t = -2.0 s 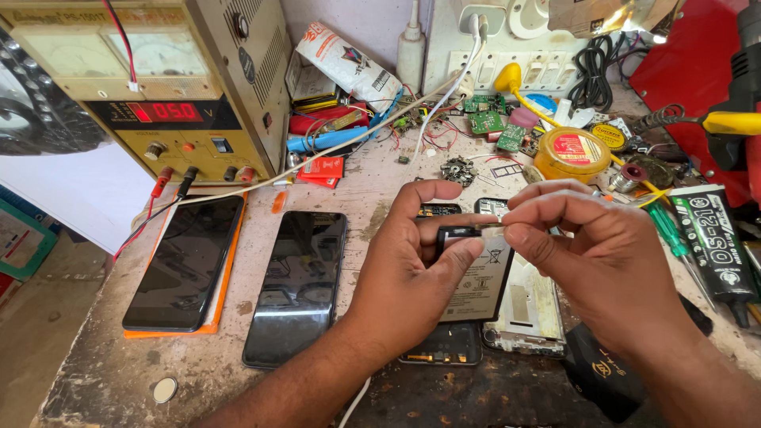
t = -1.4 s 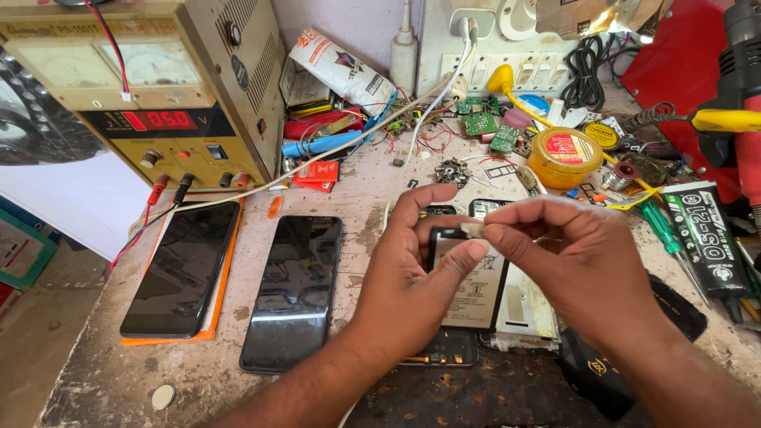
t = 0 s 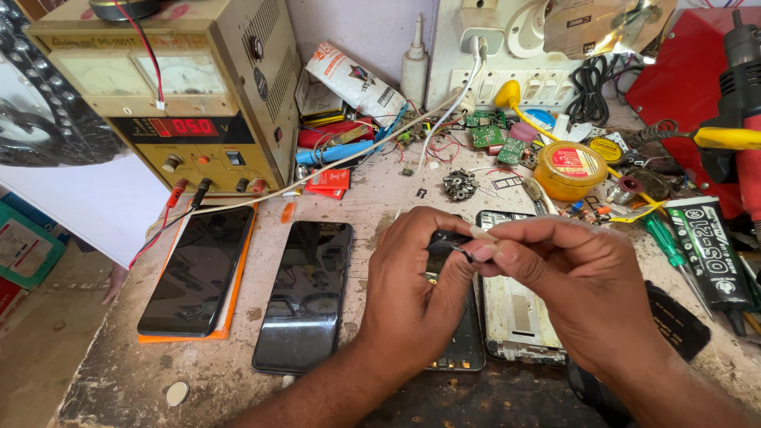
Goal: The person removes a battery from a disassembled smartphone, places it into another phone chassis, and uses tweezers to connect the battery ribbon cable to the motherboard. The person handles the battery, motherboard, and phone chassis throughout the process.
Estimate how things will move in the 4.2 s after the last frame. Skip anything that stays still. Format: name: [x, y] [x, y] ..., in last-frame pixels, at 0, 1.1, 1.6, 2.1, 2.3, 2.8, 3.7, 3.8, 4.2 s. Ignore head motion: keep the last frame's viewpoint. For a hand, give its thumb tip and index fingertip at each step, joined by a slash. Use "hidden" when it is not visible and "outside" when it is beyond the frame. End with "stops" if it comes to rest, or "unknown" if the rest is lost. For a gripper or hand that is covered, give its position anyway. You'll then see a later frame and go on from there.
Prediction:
Infinix phone battery: [449, 247] [465, 243] [465, 248] [471, 256] [470, 250] [456, 255] [468, 277] [475, 286] [482, 270]
left hand: [479, 249]/[463, 232] [478, 247]/[474, 231] [471, 253]/[486, 230] [464, 246]/[468, 225] [468, 249]/[475, 229] [485, 244]/[479, 236] [472, 238]/[471, 237] [479, 249]/[478, 245] [483, 248]/[485, 238]
right hand: [508, 250]/[493, 236] [507, 247]/[505, 227] [495, 251]/[502, 243] [505, 248]/[512, 225] [508, 247]/[511, 229] [513, 242]/[492, 225] [497, 246]/[491, 240] [506, 251]/[501, 248] [522, 226]/[505, 221]

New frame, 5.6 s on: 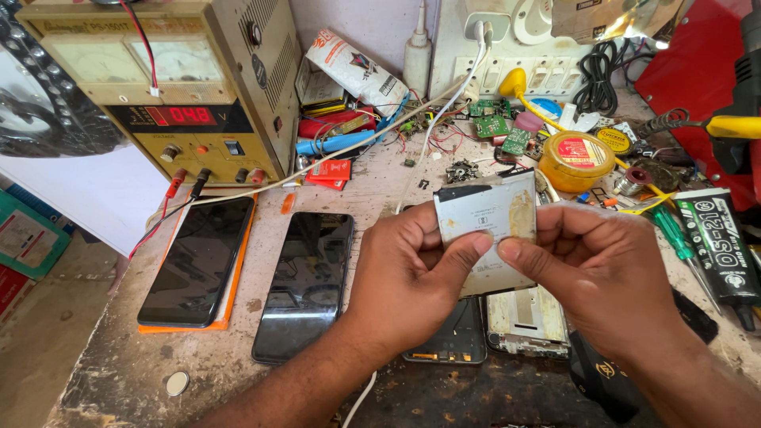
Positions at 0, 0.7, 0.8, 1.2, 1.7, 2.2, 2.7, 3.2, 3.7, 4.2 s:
Infinix phone battery: [487, 233] [521, 194] [473, 196] [498, 240] [517, 238] [518, 242] [520, 239] [517, 240] [502, 233] [503, 234]
left hand: [485, 242]/[493, 221] [491, 254]/[442, 170] [478, 235]/[472, 209] [478, 231]/[493, 217] [470, 229]/[501, 210] [468, 233]/[499, 212] [470, 232]/[505, 207] [471, 232]/[503, 209] [470, 227]/[488, 211] [483, 247]/[489, 232]
right hand: [510, 248]/[503, 236] [536, 217]/[548, 188] [489, 266]/[504, 210] [515, 243]/[511, 223] [552, 240]/[540, 212] [556, 246]/[542, 217] [554, 246]/[540, 222] [552, 243]/[537, 222] [533, 236]/[519, 218] [541, 231]/[521, 224]

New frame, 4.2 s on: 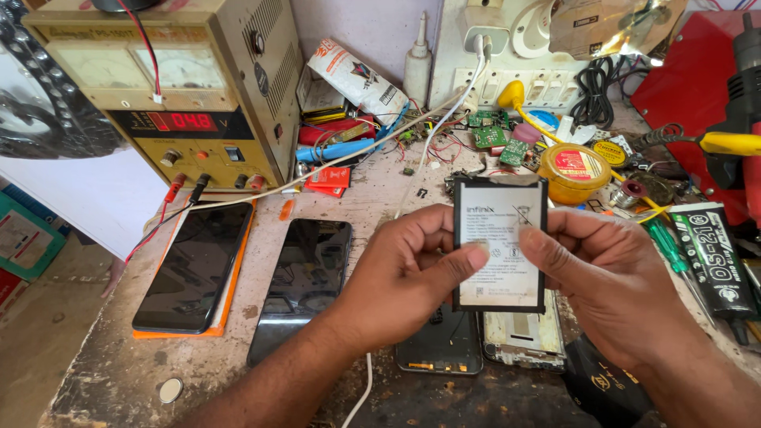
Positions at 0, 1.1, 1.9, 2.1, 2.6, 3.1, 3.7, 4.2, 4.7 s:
Infinix phone battery: [499, 244] [462, 201] [523, 267] [558, 254] [592, 261] [600, 239] [594, 234] [579, 244] [571, 241]
left hand: [479, 256]/[486, 241] [440, 209]/[449, 199] [478, 265]/[473, 235] [469, 276]/[456, 241] [475, 278]/[476, 240] [466, 238]/[461, 246] [496, 306]/[478, 303] [454, 310]/[456, 307] [481, 317]/[476, 309]
right hand: [538, 241]/[518, 234] [619, 185]/[599, 203] [556, 236]/[533, 228] [577, 206]/[562, 199] [589, 198]/[571, 205] [596, 170]/[579, 172] [595, 169]/[580, 169] [569, 180]/[559, 180] [567, 177]/[555, 179]

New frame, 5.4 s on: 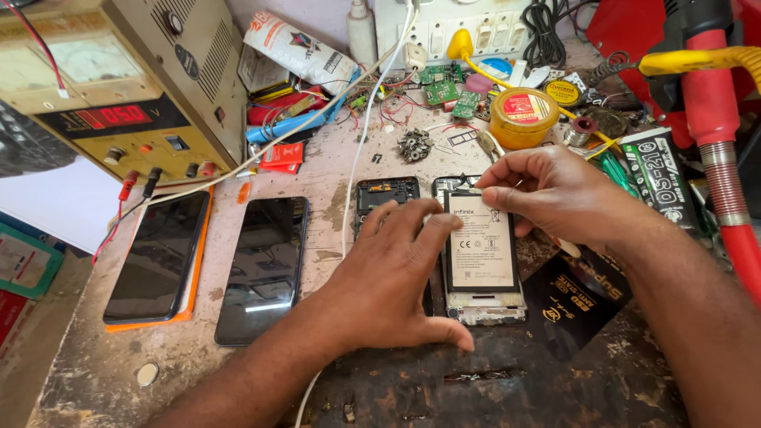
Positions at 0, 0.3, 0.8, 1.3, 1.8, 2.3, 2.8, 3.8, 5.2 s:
Infinix phone battery: [480, 241] [484, 253] [485, 260] stops
green phone motherboard: [379, 221] [379, 221] [379, 221] [379, 221] [379, 221] [379, 221] [377, 229] [384, 195] [465, 194]
left hand: [472, 350]/[459, 216] [475, 343]/[449, 206] [476, 345]/[443, 207] [468, 354]/[457, 253] [472, 349]/[446, 241] [366, 177]/[368, 161] [373, 204]/[382, 195] [396, 180]/[387, 146] [492, 347]/[457, 248]
right hand: [482, 198]/[481, 199] [482, 219]/[490, 211] [479, 234]/[485, 211] [481, 232]/[493, 202] [505, 222]/[501, 213] [488, 261]/[505, 230] [426, 260]/[414, 217] [464, 180]/[457, 146] [485, 189]/[491, 171]

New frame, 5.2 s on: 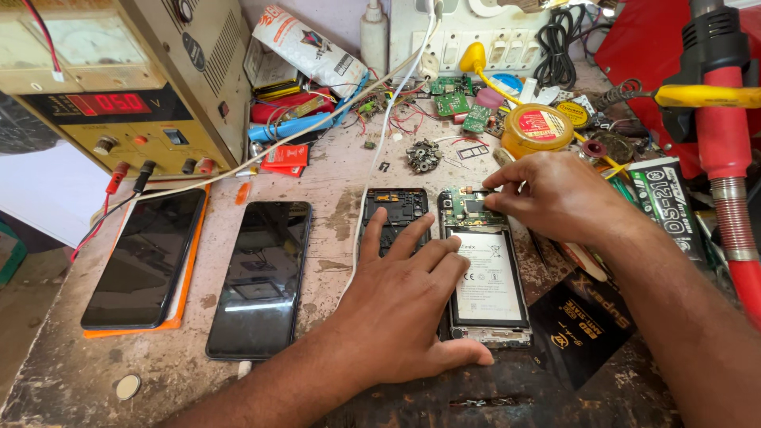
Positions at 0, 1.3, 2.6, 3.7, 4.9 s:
Infinix phone battery: [485, 276] [495, 260] [459, 287] [463, 293] [472, 299]
phone chassis with silver inner plate: [484, 267] [486, 247] [438, 269] [422, 283] [439, 281]
green phone motherboard: [473, 210] [478, 178] [435, 195] [431, 208] [444, 207]
left hand: [487, 365]/[455, 262] [473, 252]/[443, 209] [444, 217]/[448, 190] [462, 223]/[470, 184] [456, 227]/[464, 181]
right hand: [484, 203]/[491, 186] [510, 176]/[502, 149] [487, 184]/[481, 152] [476, 173]/[470, 161] [495, 169]/[470, 149]

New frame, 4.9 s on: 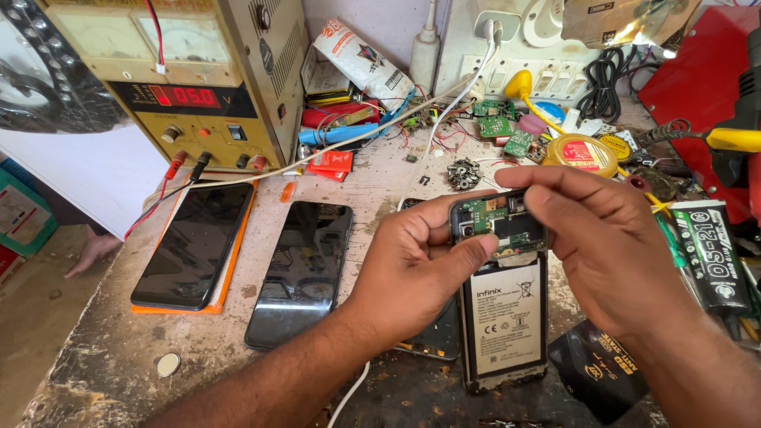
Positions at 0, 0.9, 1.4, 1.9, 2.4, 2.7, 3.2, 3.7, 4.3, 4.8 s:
Infinix phone battery: [507, 319] [506, 333] [508, 344] [507, 332] [522, 360] [522, 360] [522, 360] [522, 360] [489, 348] [600, 181]
phone chassis with silver inner plate: [502, 294] [502, 307] [505, 316] [507, 304] [545, 260] [487, 208] [455, 165] [436, 131] [420, 186] [418, 191]
green phone motherboard: [497, 225] [497, 235] [503, 238] [506, 238] hidden hidden hidden hidden [392, 123] [388, 132]
left hand: [490, 247]/[500, 203] [483, 250]/[497, 215] [483, 248]/[495, 212] [494, 255]/[502, 216] [522, 296]/[535, 290] [515, 272]/[492, 275] [503, 283]/[492, 298] [395, 169]/[389, 156] [380, 146]/[371, 122] [377, 154]/[365, 135]
right hand: [533, 194]/[508, 172] [523, 213]/[500, 193] [532, 212]/[508, 191] [523, 226]/[513, 197] [574, 299]/[624, 249] [543, 264]/[574, 236] [544, 280]/[576, 252] [506, 309]/[500, 206] [525, 410]/[471, 318] [663, 168]/[558, 145]

